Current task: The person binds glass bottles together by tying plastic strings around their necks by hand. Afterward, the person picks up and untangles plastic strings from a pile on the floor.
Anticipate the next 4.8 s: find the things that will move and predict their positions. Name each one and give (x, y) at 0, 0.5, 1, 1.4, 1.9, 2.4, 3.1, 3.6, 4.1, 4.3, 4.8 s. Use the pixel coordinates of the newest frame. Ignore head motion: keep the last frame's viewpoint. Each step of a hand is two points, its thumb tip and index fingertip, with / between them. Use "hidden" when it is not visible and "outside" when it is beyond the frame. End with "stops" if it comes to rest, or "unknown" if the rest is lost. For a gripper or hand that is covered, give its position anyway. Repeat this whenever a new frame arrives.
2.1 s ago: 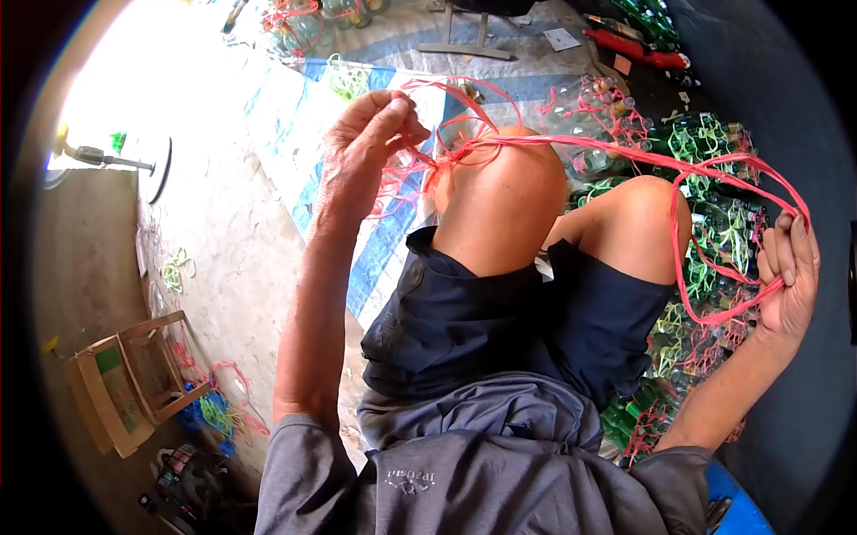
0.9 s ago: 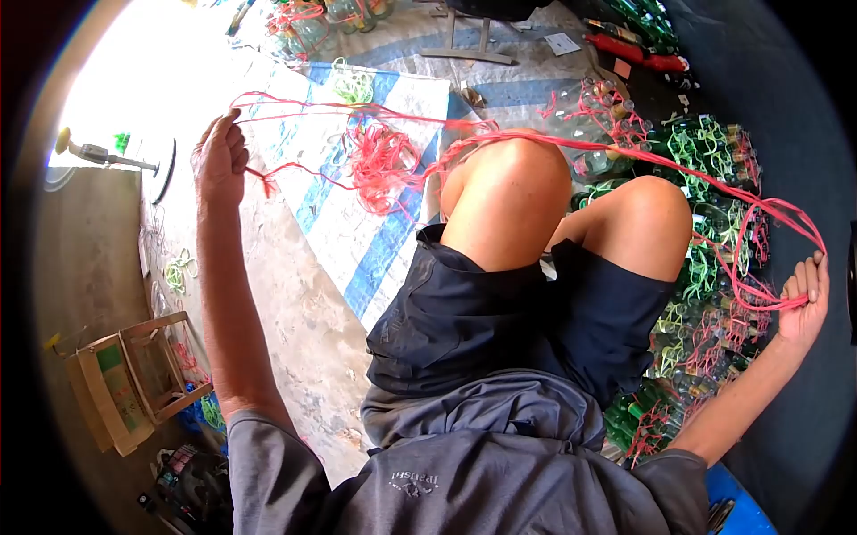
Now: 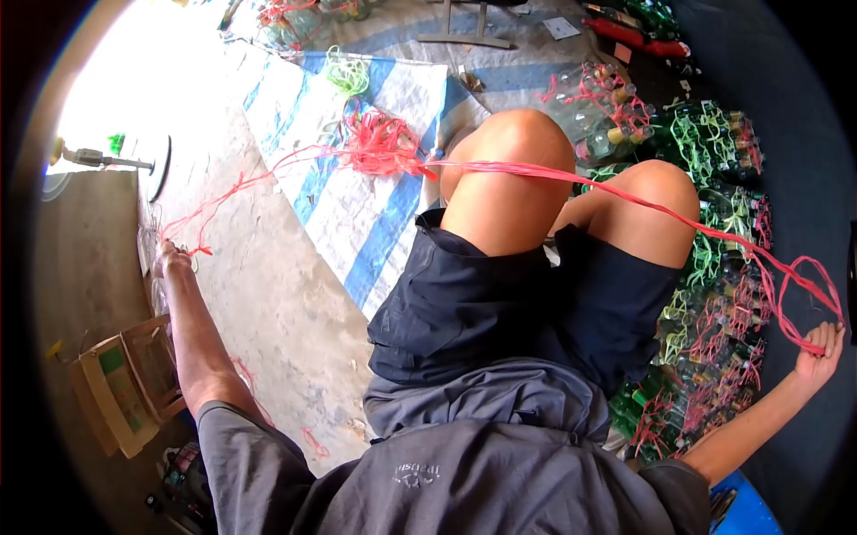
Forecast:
tangled bunch of red plastic string: (576, 179) (598, 192) (589, 226) (550, 249) (504, 197) (536, 221) (551, 213) (552, 214) (549, 187) (555, 184) (567, 182)
left hand: (165, 242)/(163, 248) (372, 148)/(371, 117) (427, 179)/(432, 174) (465, 227)/(459, 213) (493, 262)/(475, 251) (418, 246)/(423, 228) (434, 229)/(439, 211) (425, 216)/(433, 209) (395, 183)/(410, 188) (452, 214)/(457, 187) (472, 203)/(471, 174)
right hand: (840, 328)/(837, 328) (836, 342)/(831, 342) (812, 318)/(806, 313) (747, 252)/(730, 237) (499, 265)/(494, 225) (526, 242)/(519, 255) (550, 232)/(535, 244) (554, 228)/(539, 246) (599, 185)/(576, 204) (601, 186)/(579, 202) (607, 186)/(583, 202)

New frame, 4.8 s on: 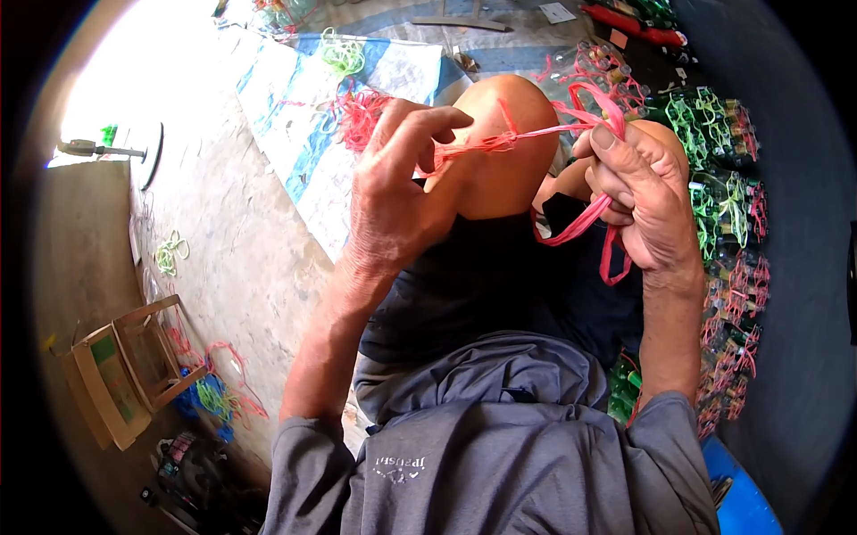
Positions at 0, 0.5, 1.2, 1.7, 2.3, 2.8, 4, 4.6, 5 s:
tangled bunch of red plastic string: (562, 128) (578, 132) (587, 131) (603, 133) (626, 138) (654, 146) (641, 155) (649, 163) (646, 162)
left hand: (465, 152)/(465, 122) (486, 148)/(494, 132) (480, 152)/(479, 141) (489, 154)/(494, 128) (467, 153)/(481, 129) (576, 149)/(582, 135) (330, 102)/(336, 98) (447, 157)/(452, 135) (417, 149)/(411, 151)
right hand: (602, 131)/(579, 149) (608, 138)/(584, 156) (636, 130)/(611, 151) (661, 140)/(637, 153) (701, 152)/(675, 153) (727, 175)/(699, 172) (761, 200)/(746, 200) (815, 236)/(799, 224) (820, 243)/(807, 234)

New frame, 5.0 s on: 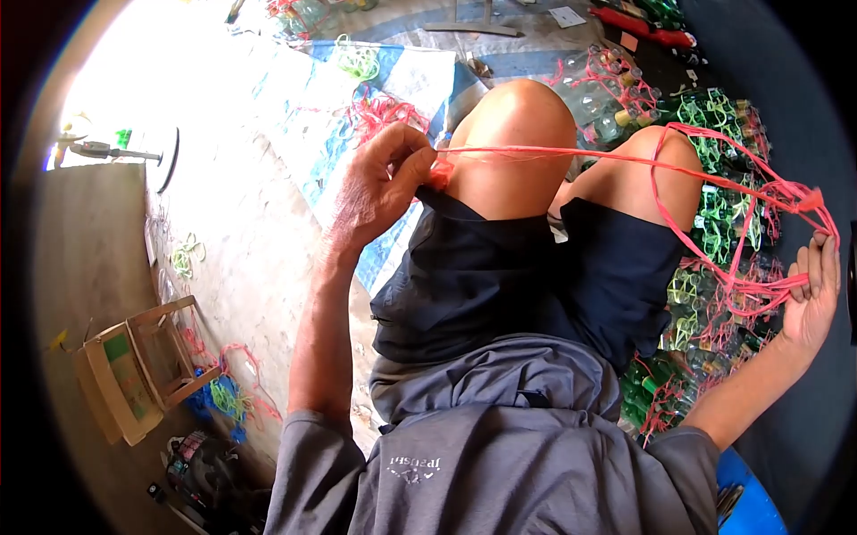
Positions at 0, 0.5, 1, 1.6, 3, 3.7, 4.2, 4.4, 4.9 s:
tangled bunch of red plastic string: (656, 163) (651, 146) (600, 156) (581, 156) (387, 81) (454, 134) (529, 164) (519, 178) (527, 183)
left hand: (432, 154)/(427, 156) (409, 132)/(413, 125) (417, 113)/(421, 106) (411, 102)/(416, 101) (283, 34)/(310, 26) (417, 57)/(427, 62) (504, 109)/(506, 95) (482, 125)/(490, 104) (453, 155)/(451, 132)
right hand: (830, 242)/(817, 233) (853, 248)/(843, 232) (850, 302)/(844, 290) (813, 292)/(799, 289) (788, 257)/(772, 252) (670, 259)/(665, 248) (532, 194)/(517, 186) (573, 172)/(556, 177) (579, 177)/(573, 171)

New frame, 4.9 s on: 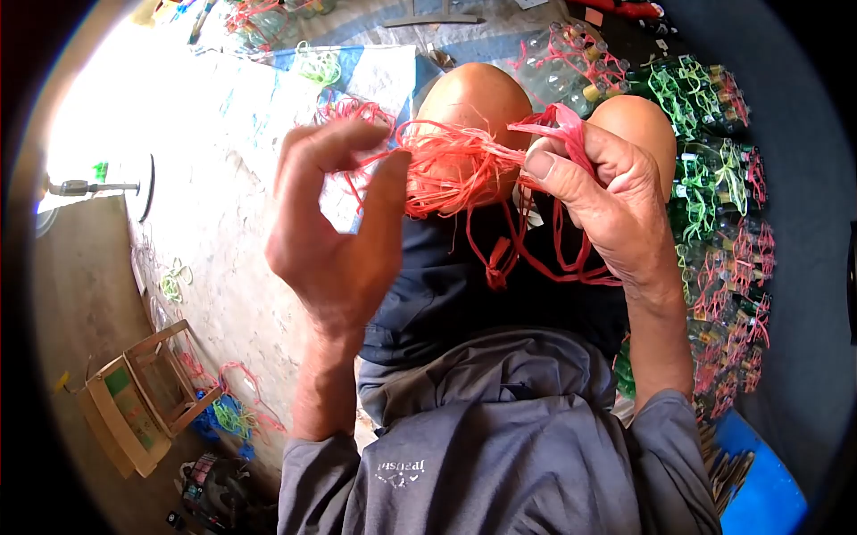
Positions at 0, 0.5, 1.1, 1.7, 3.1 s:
tangled bunch of red plastic string: (475, 171) (468, 164) (450, 176) (454, 202) (324, 115)
left hand: (388, 154)/(380, 132) (495, 207)/(475, 191) (480, 199)/(503, 212) (444, 252)/(453, 267) (368, 135)/(356, 91)
right hand: (531, 157)/(525, 152) (524, 168)/(522, 183) (515, 207)/(505, 221) (529, 176)/(524, 179) (357, 145)/(351, 122)

